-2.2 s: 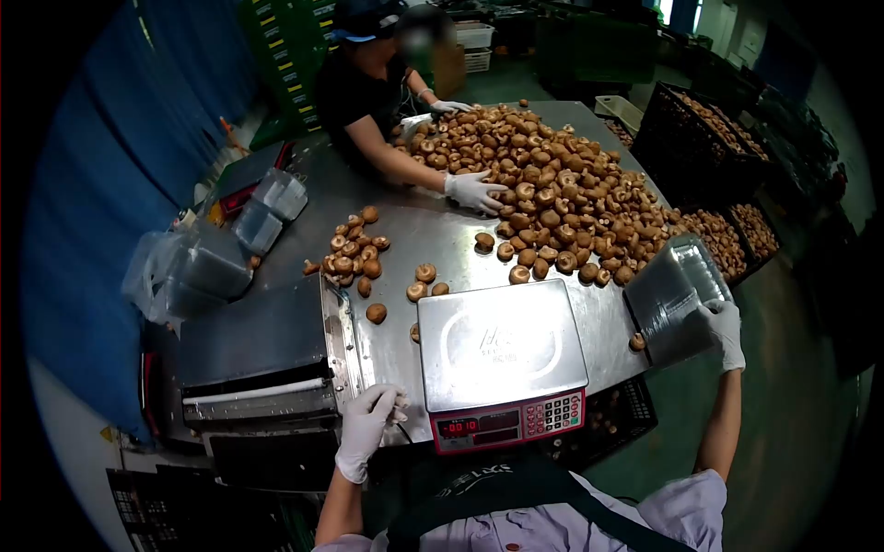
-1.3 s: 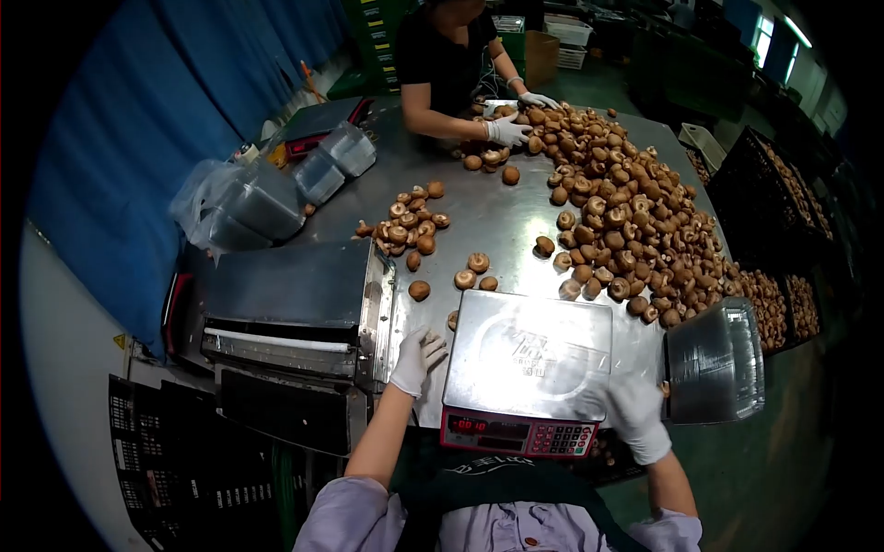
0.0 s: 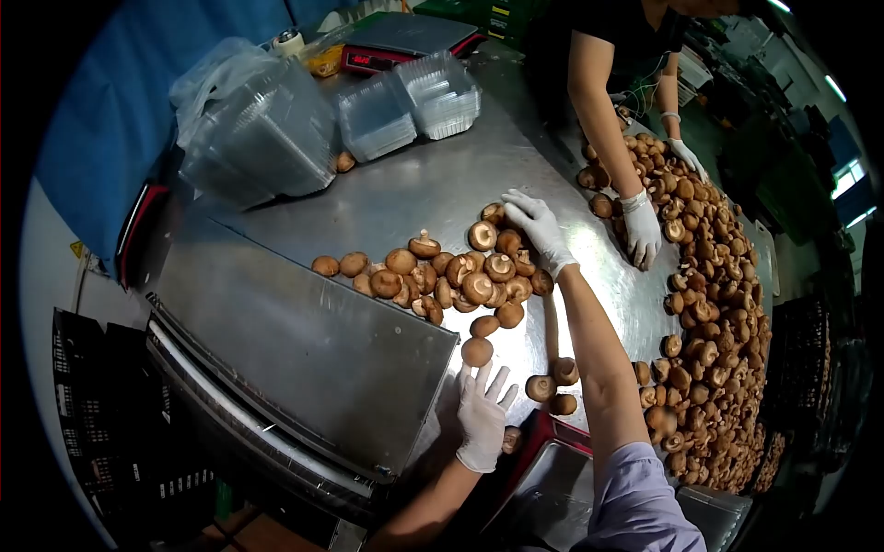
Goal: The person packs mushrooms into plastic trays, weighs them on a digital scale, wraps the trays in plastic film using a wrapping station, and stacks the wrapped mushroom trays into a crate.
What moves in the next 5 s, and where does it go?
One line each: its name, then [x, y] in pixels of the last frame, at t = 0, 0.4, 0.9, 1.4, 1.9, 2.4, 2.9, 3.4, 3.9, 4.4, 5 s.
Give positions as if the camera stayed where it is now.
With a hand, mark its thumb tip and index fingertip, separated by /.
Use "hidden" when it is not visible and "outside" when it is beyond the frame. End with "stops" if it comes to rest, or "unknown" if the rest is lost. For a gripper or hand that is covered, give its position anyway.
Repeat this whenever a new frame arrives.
bunch of brown mushrooms: [492, 269] [480, 307] [510, 361] [567, 429] [592, 523] [579, 537] [581, 540] [579, 535] [584, 533] [582, 530] [575, 528]
brown mushroom with stem: hidden hidden hidden hidden hidden hidden [610, 508] [649, 431] [637, 368] stops
left hand: [466, 378]/[470, 357] [460, 370]/[471, 350] [446, 354]/[480, 331] [507, 409]/[552, 384] [586, 535]/[588, 499] [572, 548]/[589, 528] [564, 544]/[570, 524] [542, 551]/[543, 530] [572, 549]/[579, 524] outside/[592, 537] [563, 393]/[575, 357]
right hand: [508, 207]/[505, 197] [462, 270]/[452, 263] [511, 325]/[491, 312] [607, 411]/[591, 372] [627, 523]/[630, 499] [615, 545]/[631, 530] [617, 548]/[636, 535] [635, 522]/[652, 502] [623, 525]/[642, 502] outside/[621, 549] outside/[642, 549]

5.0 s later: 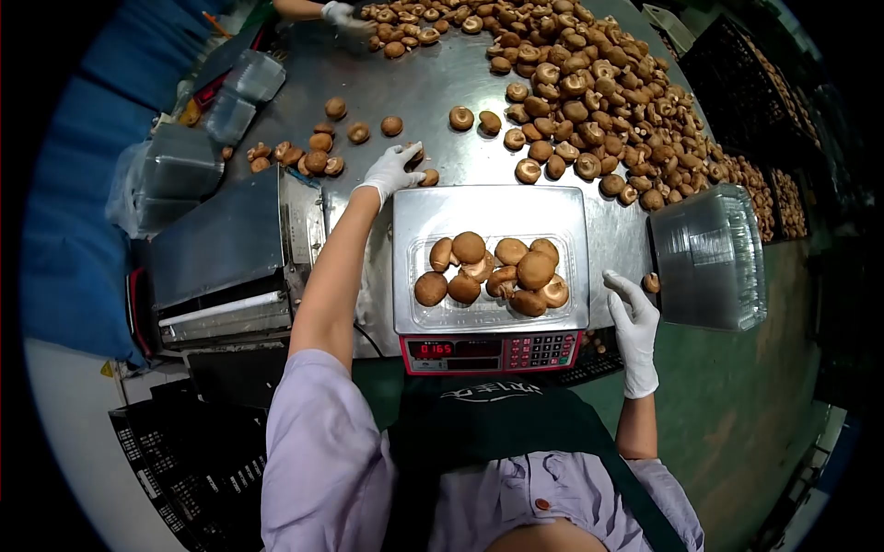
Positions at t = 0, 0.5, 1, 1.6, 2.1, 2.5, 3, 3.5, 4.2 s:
round brown mushroom: hidden [335, 191] [384, 210] [359, 222] [381, 235] [364, 226] [349, 218] stops
brown mushroom with pale underside: [489, 123] [489, 123] [489, 123] [489, 123] [489, 123] [489, 123] [491, 124] [507, 143] [494, 308]
small brown mushroom: [501, 282] [501, 282] [501, 282] [501, 282] [545, 268] [650, 327] hidden hidden hidden
left hand: [420, 173]/[415, 145] [391, 170]/[389, 150] [396, 222]/[387, 191] [373, 227]/[359, 212] [396, 251]/[365, 212] [375, 218]/[365, 197] [478, 133]/[488, 108] [503, 162]/[511, 123] [406, 286]/[402, 255]
right hand: [610, 296]/[610, 274] [611, 302]/[607, 287] [611, 304]/[605, 290] [517, 304]/[522, 262] [540, 290]/[555, 252] [650, 330]/[659, 314] [634, 349]/[639, 341] [637, 343]/[641, 333] [617, 308]/[618, 294]

